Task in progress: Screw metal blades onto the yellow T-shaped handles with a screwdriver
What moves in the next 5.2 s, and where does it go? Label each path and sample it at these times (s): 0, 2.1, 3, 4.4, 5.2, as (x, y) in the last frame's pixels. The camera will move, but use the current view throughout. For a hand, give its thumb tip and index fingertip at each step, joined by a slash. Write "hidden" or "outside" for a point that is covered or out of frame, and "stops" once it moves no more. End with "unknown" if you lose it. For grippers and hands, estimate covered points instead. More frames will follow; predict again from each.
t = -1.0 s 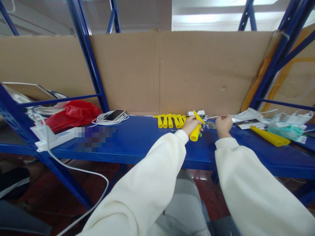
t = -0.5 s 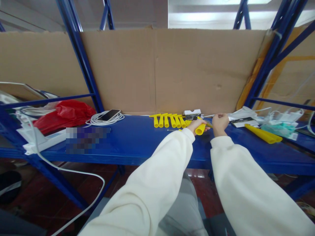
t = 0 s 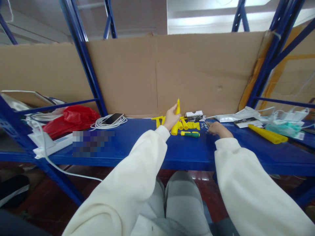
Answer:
yellow T-shaped scraper handle: (176, 118) (184, 124) (186, 124) (185, 123) (185, 112)
left hand: (182, 115)/(180, 102) (173, 130)/(186, 127) (173, 130)/(186, 124) (174, 129)/(184, 123) (175, 124)/(182, 114)
right hand: (204, 128)/(205, 128) (216, 121)/(214, 121) (196, 118)/(194, 111) (186, 121)/(185, 120) (201, 109)/(202, 111)

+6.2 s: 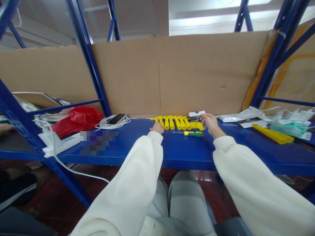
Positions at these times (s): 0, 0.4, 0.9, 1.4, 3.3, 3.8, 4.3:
yellow T-shaped scraper handle: (272, 135) (272, 135) (272, 135) (255, 122) (178, 123) (167, 119) (155, 115)
black and white packaging card: (251, 122) (251, 122) (251, 122) (251, 115) (172, 116) (173, 116) (175, 121)
left hand: (162, 127)/(163, 124) (160, 129)/(163, 126) (160, 129)/(163, 125) (162, 127)/(164, 123) (175, 115)/(177, 113) (159, 107)/(168, 109) (164, 115)/(161, 114)

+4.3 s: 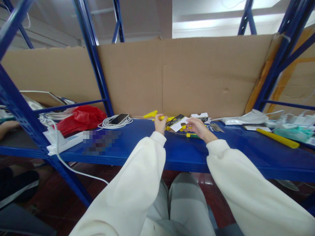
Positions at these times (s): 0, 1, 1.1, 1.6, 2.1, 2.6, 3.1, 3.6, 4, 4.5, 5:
yellow T-shaped scraper handle: (157, 116) (158, 115) (158, 115) (160, 115) (168, 123) (168, 129) (168, 131) stops
black and white packaging card: (178, 123) (201, 114) (202, 113) (220, 119) (215, 122) (222, 124) stops
green and yellow screwdriver: (193, 135) (193, 135) (193, 135) (193, 135) (193, 135) (192, 135) (195, 127) stops
left hand: (166, 116)/(163, 115) (164, 120)/(161, 115) (164, 120)/(161, 114) (165, 119)/(163, 114) (171, 121)/(166, 113) (174, 122)/(172, 122) (177, 125)/(173, 125) (176, 124)/(172, 125) (176, 124)/(171, 126) (176, 127)/(173, 127) (177, 128)/(174, 128)
right hand: (184, 120)/(188, 120) (209, 113)/(211, 111) (211, 112)/(212, 110) (228, 118)/(231, 115) (211, 116)/(211, 113) (188, 139)/(190, 137) (192, 130)/(192, 129) stops

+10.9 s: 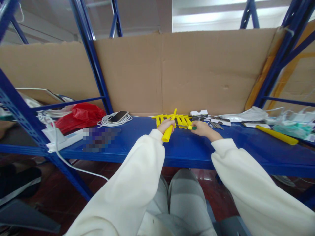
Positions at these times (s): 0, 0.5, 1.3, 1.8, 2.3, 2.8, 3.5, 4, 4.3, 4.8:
yellow T-shaped scraper handle: (169, 130) (168, 127) (167, 126) (168, 126) (168, 127) (187, 126) (205, 125) (184, 125) (173, 124) (168, 128)
left hand: (175, 125)/(174, 123) (172, 121)/(170, 120) (170, 121)/(169, 119) (171, 120)/(170, 119) (173, 121)/(171, 121) (192, 122)/(191, 122) (210, 120)/(208, 120) unknown
right hand: (193, 130)/(190, 128) (191, 134)/(185, 132) (174, 129)/(172, 131) (207, 120)/(206, 121) (213, 126)/(211, 126) (212, 124)/(208, 124) (213, 124)/(209, 125) (210, 126)/(207, 126) (206, 129)/(205, 130) (210, 128)/(208, 129)

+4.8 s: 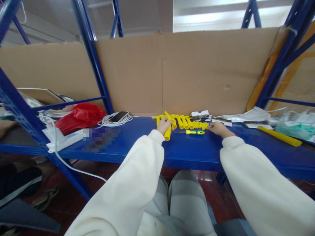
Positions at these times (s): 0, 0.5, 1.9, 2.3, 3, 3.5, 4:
right hand: (211, 128)/(209, 130) (211, 128)/(207, 128) (208, 126)/(205, 127) (199, 122)/(203, 124) (201, 126)/(202, 127) (207, 123)/(205, 123) (190, 134)/(189, 131)

